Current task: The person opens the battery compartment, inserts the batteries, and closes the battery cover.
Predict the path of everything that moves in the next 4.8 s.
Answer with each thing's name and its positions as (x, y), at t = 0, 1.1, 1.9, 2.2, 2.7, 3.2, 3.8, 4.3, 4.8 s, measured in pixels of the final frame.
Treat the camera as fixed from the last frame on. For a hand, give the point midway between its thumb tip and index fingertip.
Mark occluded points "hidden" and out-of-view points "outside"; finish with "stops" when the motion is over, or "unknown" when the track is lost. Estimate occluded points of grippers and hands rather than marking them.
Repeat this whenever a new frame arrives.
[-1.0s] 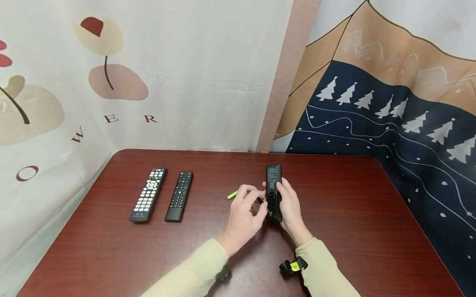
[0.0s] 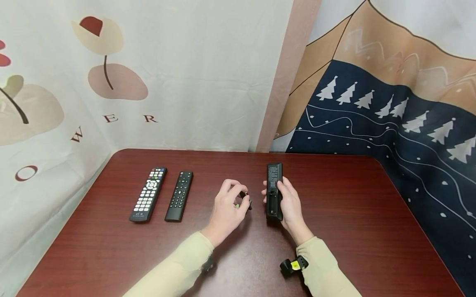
black battery cover: (242, 196) (224, 196) (220, 198) (221, 199) hidden hidden hidden hidden hidden
left hand: (241, 196) (223, 195) (217, 198) (214, 200) (212, 200) (214, 197) (223, 195) (224, 196) (227, 194)

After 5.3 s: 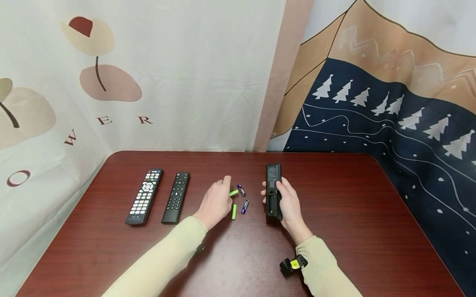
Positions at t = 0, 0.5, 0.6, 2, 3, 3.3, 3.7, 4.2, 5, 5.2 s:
black remote with battery compartment: (274, 191) (272, 192) (272, 192) (265, 193) (264, 193) (264, 194) (265, 193) stops
green battery: (234, 193) (239, 194) (241, 194) (258, 201) (260, 202) (261, 204) (263, 206) stops
left hand: (222, 191) (231, 192) (233, 191) (255, 204) stops
right hand: (268, 178) (266, 179) (266, 179) (260, 180) (258, 181) (258, 181) (259, 180) stops

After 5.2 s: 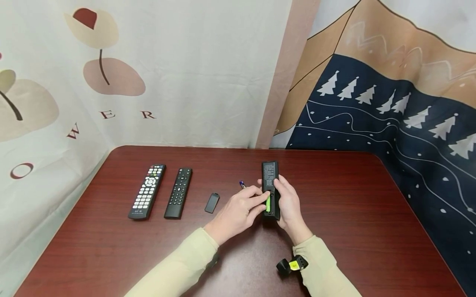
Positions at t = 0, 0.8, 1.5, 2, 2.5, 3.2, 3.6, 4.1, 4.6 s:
left hand: (262, 200) (257, 200) (245, 194) (239, 196) (236, 199) (233, 209) stops

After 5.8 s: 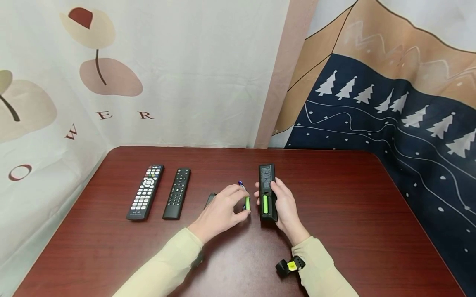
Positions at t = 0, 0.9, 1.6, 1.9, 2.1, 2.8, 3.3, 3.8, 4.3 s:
green battery: (248, 204) (254, 204) (261, 205) (262, 206) stops
left hand: (242, 205) (250, 206) (256, 207) (258, 209) stops

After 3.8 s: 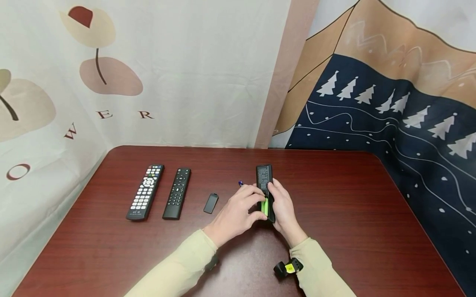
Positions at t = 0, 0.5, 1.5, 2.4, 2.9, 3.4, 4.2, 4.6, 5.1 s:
left hand: (261, 210) (261, 211) (261, 211) (261, 209) (261, 210) (254, 208) (240, 202) (229, 197) (221, 198)

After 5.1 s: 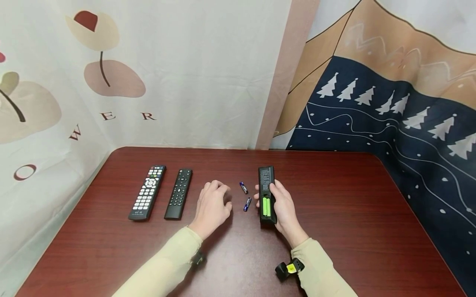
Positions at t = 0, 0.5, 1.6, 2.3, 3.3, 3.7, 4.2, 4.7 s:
black remote with battery compartment: (267, 195) (268, 194) (267, 194) (266, 194) (262, 191) stops
black battery cover: hidden hidden hidden (226, 194) (235, 188) (239, 186) (244, 185) (250, 187)
green battery: (265, 207) (265, 206) (265, 206) (264, 206) (260, 203) stops
green battery: (269, 207) (269, 207) (269, 207) (268, 206) (264, 204) (262, 202) stops
left hand: (223, 198) (218, 201) (215, 201) (221, 195) (234, 186) (238, 184) (244, 183) (250, 186)
right hand: (261, 181) (261, 181) (262, 181) (260, 180) (256, 177) (255, 176) stops

